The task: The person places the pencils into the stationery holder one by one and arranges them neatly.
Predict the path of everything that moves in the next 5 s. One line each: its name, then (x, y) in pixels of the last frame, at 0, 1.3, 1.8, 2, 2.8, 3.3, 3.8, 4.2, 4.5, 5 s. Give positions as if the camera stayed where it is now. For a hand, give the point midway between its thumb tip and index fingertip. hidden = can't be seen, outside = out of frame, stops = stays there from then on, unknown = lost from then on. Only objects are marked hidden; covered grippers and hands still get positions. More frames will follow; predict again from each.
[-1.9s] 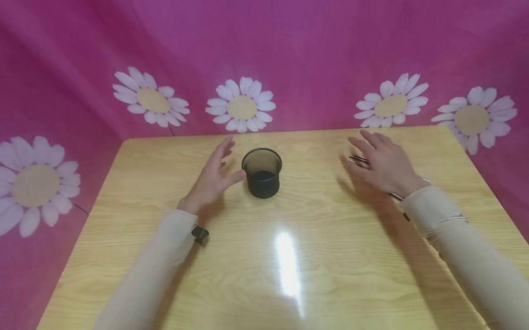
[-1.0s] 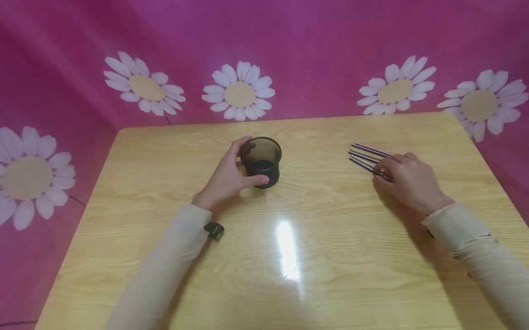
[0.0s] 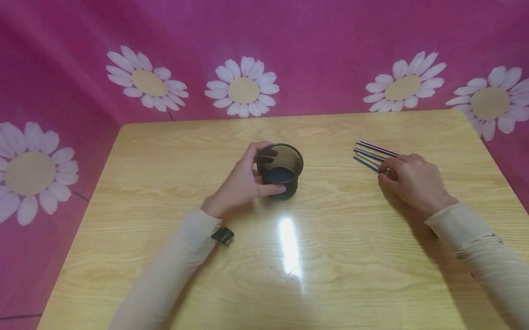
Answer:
black mesh pencil holder: (280, 171) (288, 181) (288, 181) (287, 181) (288, 181) (288, 180) (288, 181) stops
dark blue pencil: (383, 173) (382, 175) (373, 164) (364, 162) (333, 142) (313, 136) (290, 142) (285, 159) (282, 164) (279, 167)
left hand: (281, 167) (290, 181) stops
right hand: (379, 173) (380, 173) (372, 165) (361, 161) (337, 142) (317, 138) (295, 145) (289, 158) (285, 163) (285, 168)

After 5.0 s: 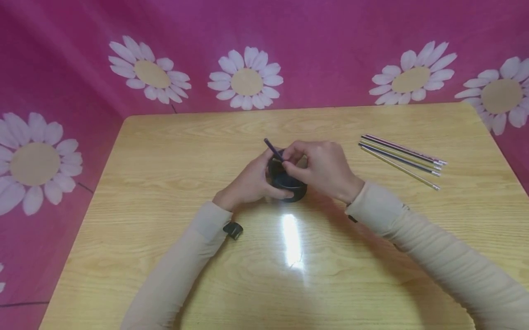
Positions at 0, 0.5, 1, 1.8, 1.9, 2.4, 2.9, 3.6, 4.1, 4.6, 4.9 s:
right hand: (288, 162) (283, 162) (279, 164) (289, 154) (294, 152) (320, 151) (341, 155) (373, 156) (385, 160) (390, 161) (390, 162)

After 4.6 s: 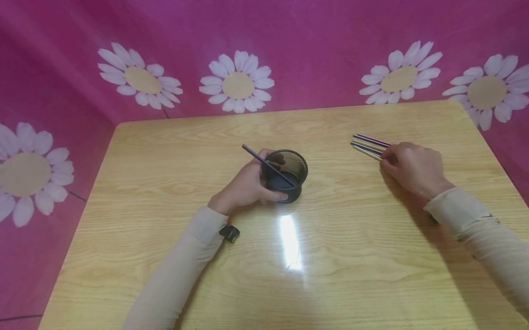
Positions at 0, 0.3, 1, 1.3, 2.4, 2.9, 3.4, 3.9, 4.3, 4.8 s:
yellow pencil: (382, 162) (382, 162) (368, 154) (354, 154) (313, 142) (296, 137) (284, 131) (277, 144) (277, 153) (275, 157)
right hand: (382, 159) (382, 161) (367, 152) (354, 152) (319, 144) (302, 138) (290, 132) (284, 143) (283, 152) (280, 156)

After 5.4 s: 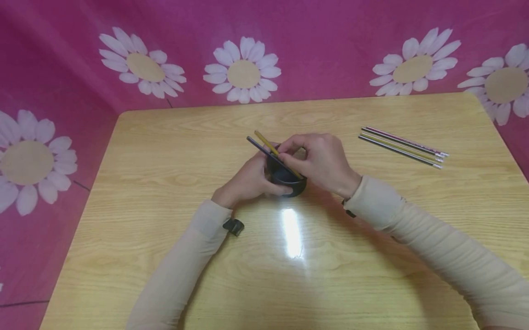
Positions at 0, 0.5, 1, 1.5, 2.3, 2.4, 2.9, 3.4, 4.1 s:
right hand: (283, 154) (281, 155) (279, 155) (279, 154) (303, 141) (311, 139) (351, 139) (375, 141) (386, 146)

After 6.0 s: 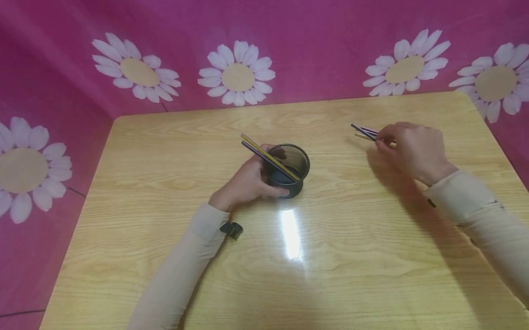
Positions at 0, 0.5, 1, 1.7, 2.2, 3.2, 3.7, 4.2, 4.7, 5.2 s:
dark blue pencil: (378, 141) (356, 140) (337, 139) (318, 138) (301, 132) (282, 138) (279, 142) (275, 146) (272, 150) (270, 152)
right hand: (376, 142) (355, 139) (338, 139) (321, 137) (305, 131) (286, 135) (283, 142) (279, 146) (276, 150) (274, 151)

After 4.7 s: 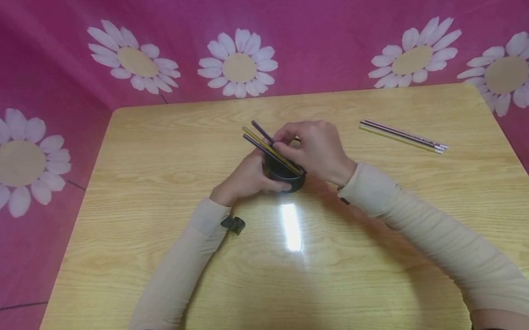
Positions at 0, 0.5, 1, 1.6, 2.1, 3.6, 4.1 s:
right hand: (278, 144) (277, 145) (283, 141) (315, 131) (346, 128) (387, 137) (387, 136)

